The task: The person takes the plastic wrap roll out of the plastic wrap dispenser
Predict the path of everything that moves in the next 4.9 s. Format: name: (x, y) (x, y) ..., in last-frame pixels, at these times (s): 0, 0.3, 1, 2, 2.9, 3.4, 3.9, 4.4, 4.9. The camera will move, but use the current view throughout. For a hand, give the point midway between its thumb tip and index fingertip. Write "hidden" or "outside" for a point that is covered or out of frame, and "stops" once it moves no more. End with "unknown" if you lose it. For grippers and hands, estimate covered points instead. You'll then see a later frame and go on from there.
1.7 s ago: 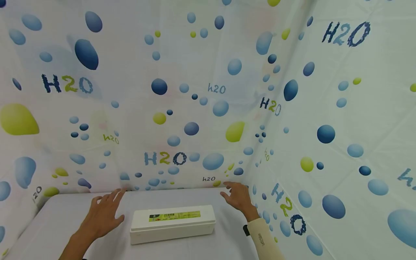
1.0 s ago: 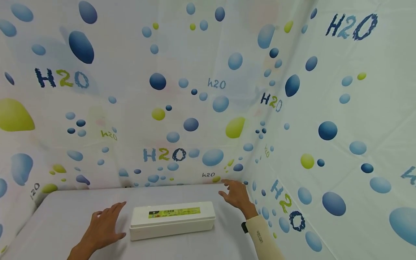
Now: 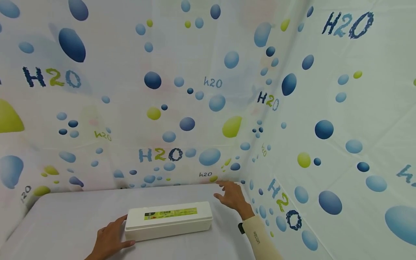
white dispenser lid with yellow-green label: (169, 214) (169, 214) (169, 214) (169, 214) (169, 215) (169, 213) (170, 211) (171, 208) (173, 206)
right hand: (210, 189) (206, 196) (197, 208) (195, 213) (193, 214) (193, 214) (194, 212) (195, 210) (197, 209)

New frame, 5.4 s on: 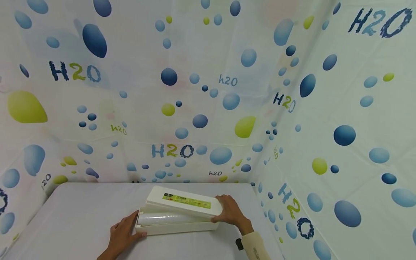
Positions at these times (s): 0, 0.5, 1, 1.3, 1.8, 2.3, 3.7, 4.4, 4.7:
white dispenser lid with yellow-green label: (185, 202) (188, 200) (193, 199) (196, 199) (200, 199) (202, 198) (212, 198) (218, 196) (219, 197)
right hand: (206, 209) (209, 208) (212, 209) (214, 209) (218, 211) (219, 211) (227, 213) (232, 213) (233, 213)

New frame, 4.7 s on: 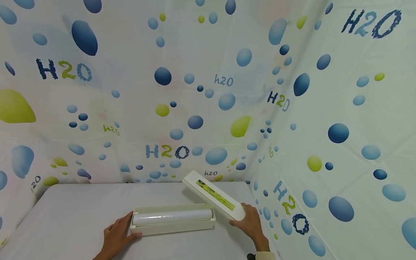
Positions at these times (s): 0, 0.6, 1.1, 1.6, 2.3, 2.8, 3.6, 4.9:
white dispenser lid with yellow-green label: (214, 196) (218, 196) (223, 197) (226, 199) (230, 201) (233, 204) (237, 211) (241, 222)
right hand: (229, 212) (232, 213) (236, 215) (239, 218) (243, 221) (247, 225) (250, 233) (253, 246)

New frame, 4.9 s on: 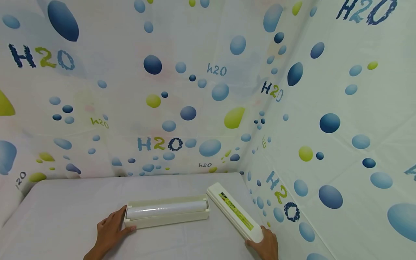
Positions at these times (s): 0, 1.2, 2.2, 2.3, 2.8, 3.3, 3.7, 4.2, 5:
right hand: (247, 235) (246, 239) (246, 233) (246, 231) (241, 212) (232, 199) (222, 195) (213, 192) (206, 193)

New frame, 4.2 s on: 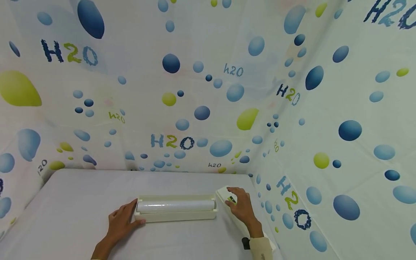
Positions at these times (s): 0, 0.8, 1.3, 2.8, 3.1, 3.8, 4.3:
right hand: (222, 195) (214, 195) (207, 201) (201, 211) (200, 208) (200, 203) (201, 202)

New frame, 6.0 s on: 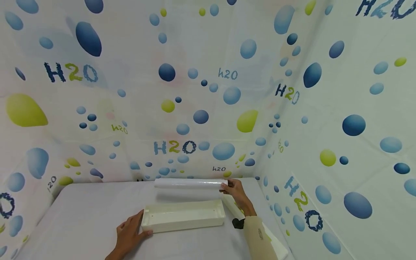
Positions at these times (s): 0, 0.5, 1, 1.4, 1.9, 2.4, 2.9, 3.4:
plastic wrap roll: (191, 184) (189, 185) (187, 188) (186, 190) (186, 190) (186, 191) (186, 193) (186, 195)
right hand: (217, 182) (213, 181) (210, 184) (208, 185) (208, 185) (208, 186) (208, 188) (209, 193)

